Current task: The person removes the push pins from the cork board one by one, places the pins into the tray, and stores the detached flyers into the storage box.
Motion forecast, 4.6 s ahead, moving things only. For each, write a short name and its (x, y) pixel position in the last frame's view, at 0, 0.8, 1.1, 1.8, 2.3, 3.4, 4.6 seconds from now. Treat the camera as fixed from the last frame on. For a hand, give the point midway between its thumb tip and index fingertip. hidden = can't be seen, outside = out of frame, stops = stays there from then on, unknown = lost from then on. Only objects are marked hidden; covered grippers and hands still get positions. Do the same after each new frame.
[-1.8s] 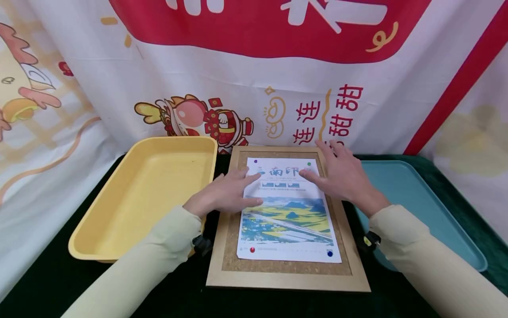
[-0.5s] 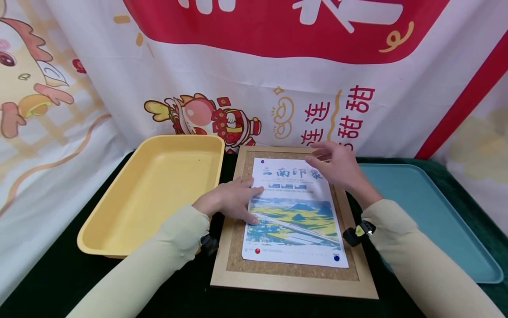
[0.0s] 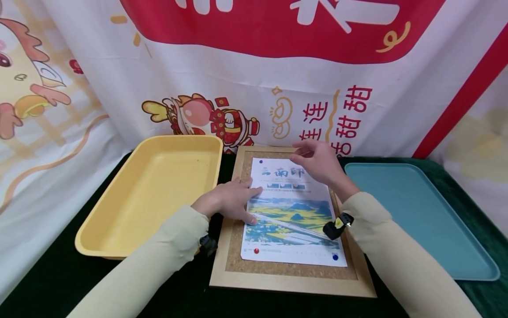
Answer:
right hand: (287, 152) (274, 151) (270, 152) (264, 157) (260, 161) stops

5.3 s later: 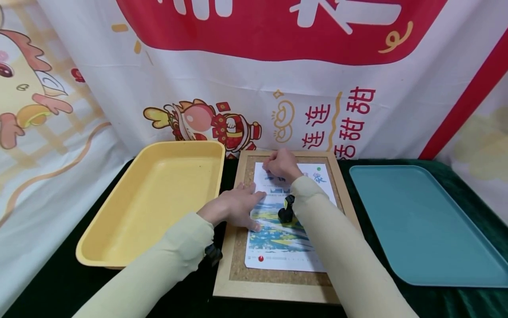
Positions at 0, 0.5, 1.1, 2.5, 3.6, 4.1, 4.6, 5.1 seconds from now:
purple push pin: hidden hidden hidden (302, 157) (336, 158) (352, 161) (361, 166) hidden
right hand: (261, 168) (262, 166) (265, 162) (296, 156) (331, 157) (346, 158) (356, 164) (361, 172)

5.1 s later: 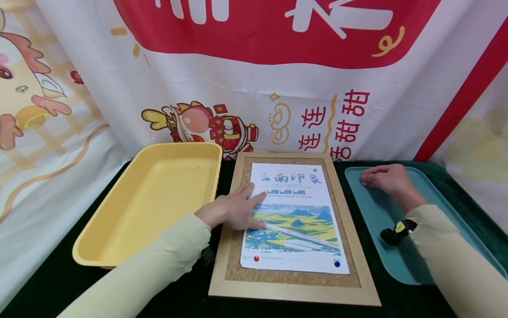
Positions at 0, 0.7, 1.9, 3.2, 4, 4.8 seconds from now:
right hand: (357, 173) (358, 174) (358, 174) (357, 173) (350, 163) (315, 166)

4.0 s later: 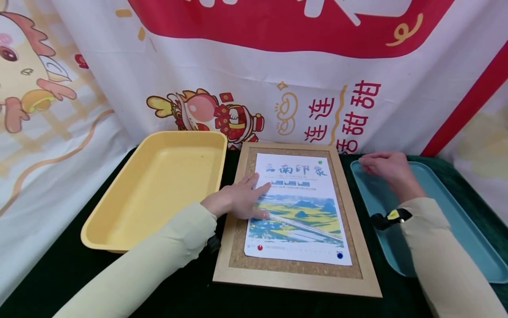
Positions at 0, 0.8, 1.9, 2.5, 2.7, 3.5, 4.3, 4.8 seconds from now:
right hand: (356, 157) (321, 159) (317, 162) stops

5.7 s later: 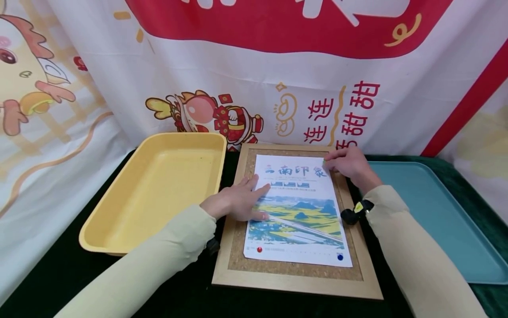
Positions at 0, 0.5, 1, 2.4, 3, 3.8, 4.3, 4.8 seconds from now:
green push pin: (325, 163) (336, 163) (352, 166) (372, 176) stops
right hand: (320, 161) (331, 163) (349, 165) (371, 172) stops

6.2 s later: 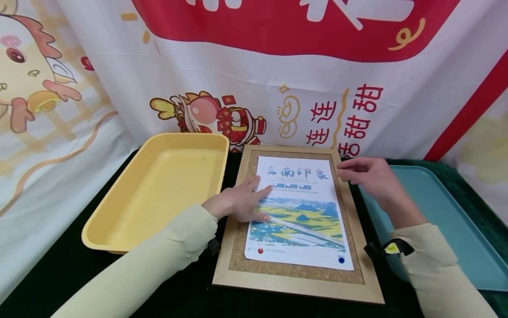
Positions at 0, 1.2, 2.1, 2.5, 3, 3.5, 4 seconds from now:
right hand: (332, 168) (284, 200) (262, 230) (261, 244) (259, 249) stops

